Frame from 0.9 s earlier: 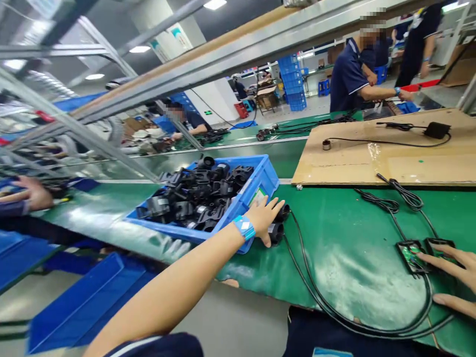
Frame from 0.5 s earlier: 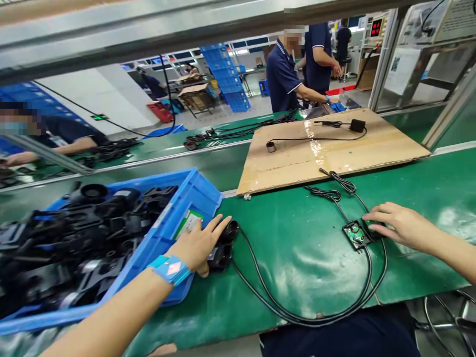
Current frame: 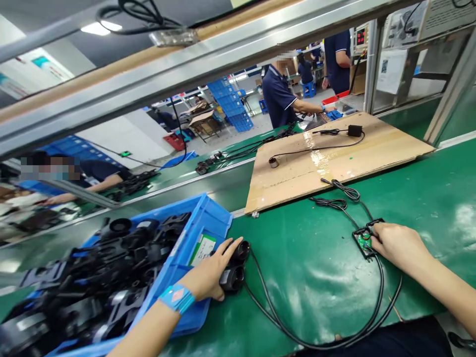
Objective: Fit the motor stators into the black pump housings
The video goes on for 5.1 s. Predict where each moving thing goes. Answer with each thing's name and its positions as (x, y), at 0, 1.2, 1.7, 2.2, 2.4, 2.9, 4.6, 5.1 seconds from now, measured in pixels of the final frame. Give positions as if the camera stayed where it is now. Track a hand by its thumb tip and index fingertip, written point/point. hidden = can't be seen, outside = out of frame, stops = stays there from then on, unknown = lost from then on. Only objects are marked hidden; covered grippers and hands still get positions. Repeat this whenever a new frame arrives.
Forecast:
pair of black pumps with cables: (235, 266) (404, 185) stops
motor stator with cable and control box: (274, 162) (274, 162) (269, 164) (285, 190) (299, 251) (310, 279) hidden hidden
left hand: (210, 300)/(242, 239) (378, 177)/(378, 156) (276, 160)/(270, 159) (285, 194)/(279, 194) (304, 255)/(294, 244) (332, 316)/(302, 267) (29, 340)/outside (84, 295)/(12, 309)

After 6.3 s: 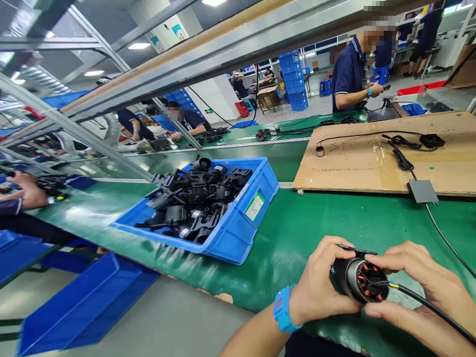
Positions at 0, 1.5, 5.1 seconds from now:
motor stator with cable and control box: (367, 280) (305, 241) (296, 243)
black pump housing: (344, 272) (296, 241) (281, 245)
motor stator with cable and control box: (320, 151) (320, 151) (225, 194)
left hand: (371, 315)/(354, 261) (296, 262)/(298, 242) (247, 199)/(224, 189)

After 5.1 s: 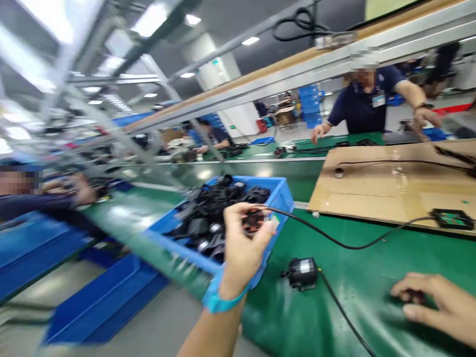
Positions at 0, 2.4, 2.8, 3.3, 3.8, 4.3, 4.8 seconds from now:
motor stator with cable and control box: (254, 220) hidden (387, 301) (375, 296) (362, 275) (301, 238) (307, 240)
black pump housing: hidden (343, 284) (368, 297) (363, 297) (354, 277) (299, 240) (300, 239)
left hand: (274, 227)/(254, 216) (360, 291)/(322, 282) (416, 353)/(357, 289) (399, 330)/(350, 285) (364, 286)/(353, 256) (297, 239)/(305, 231) (438, 282)/(437, 281)

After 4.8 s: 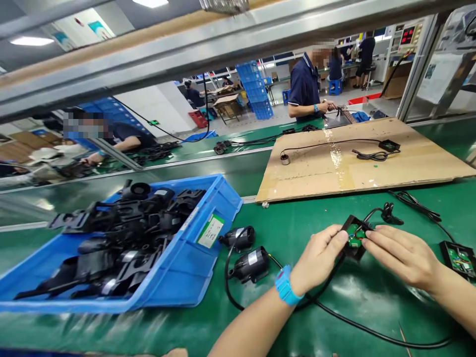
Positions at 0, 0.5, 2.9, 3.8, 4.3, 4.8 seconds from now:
motor stator with cable and control box: (264, 260) (264, 260) (256, 258) (335, 247) (447, 226) (447, 226)
black pump housing: (252, 265) (252, 265) (249, 260) (329, 246) (432, 223) (432, 223)
motor stator with cable and control box: (250, 236) (258, 234) (253, 234) (341, 226) (460, 212) (460, 212)
black pump housing: (240, 238) (240, 238) (248, 236) (335, 227) (450, 207) (450, 207)
left hand: (348, 235)/(353, 234) (358, 252)/(361, 258) (242, 271)/(254, 218) (314, 253)/(349, 214) (415, 206)/(422, 178) unknown
right hand: (382, 247)/(366, 243) (378, 266)/(369, 264) (458, 260)/outside unknown

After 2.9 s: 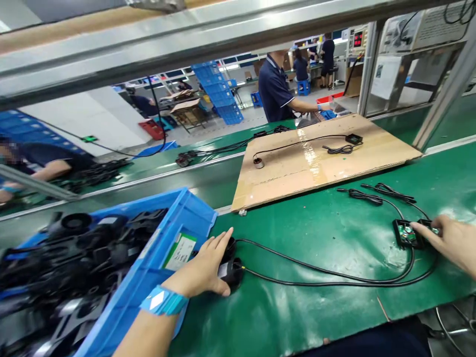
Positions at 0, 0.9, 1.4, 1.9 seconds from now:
motor stator with cable and control box: (238, 271) (316, 241) (404, 204) (404, 204)
black pump housing: (230, 274) (310, 242) (395, 203) (395, 203)
motor stator with cable and control box: (232, 246) (320, 221) (413, 190) (413, 190)
black pump housing: (226, 249) (314, 223) (406, 187) (406, 187)
left hand: (223, 287)/(232, 229) (297, 252)/(326, 208) (380, 191)/(382, 166) unknown

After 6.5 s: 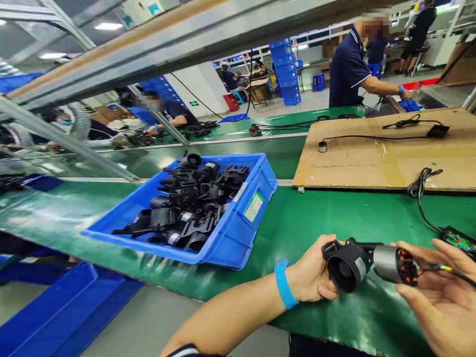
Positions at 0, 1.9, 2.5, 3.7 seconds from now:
motor stator with cable and control box: (394, 265) (355, 269) (354, 267) (305, 242)
black pump housing: (348, 266) hidden (348, 261) (296, 239)
right hand: (395, 278)/(433, 241) (363, 294)/(365, 244) (363, 282)/(356, 245) (389, 323)/(372, 294)

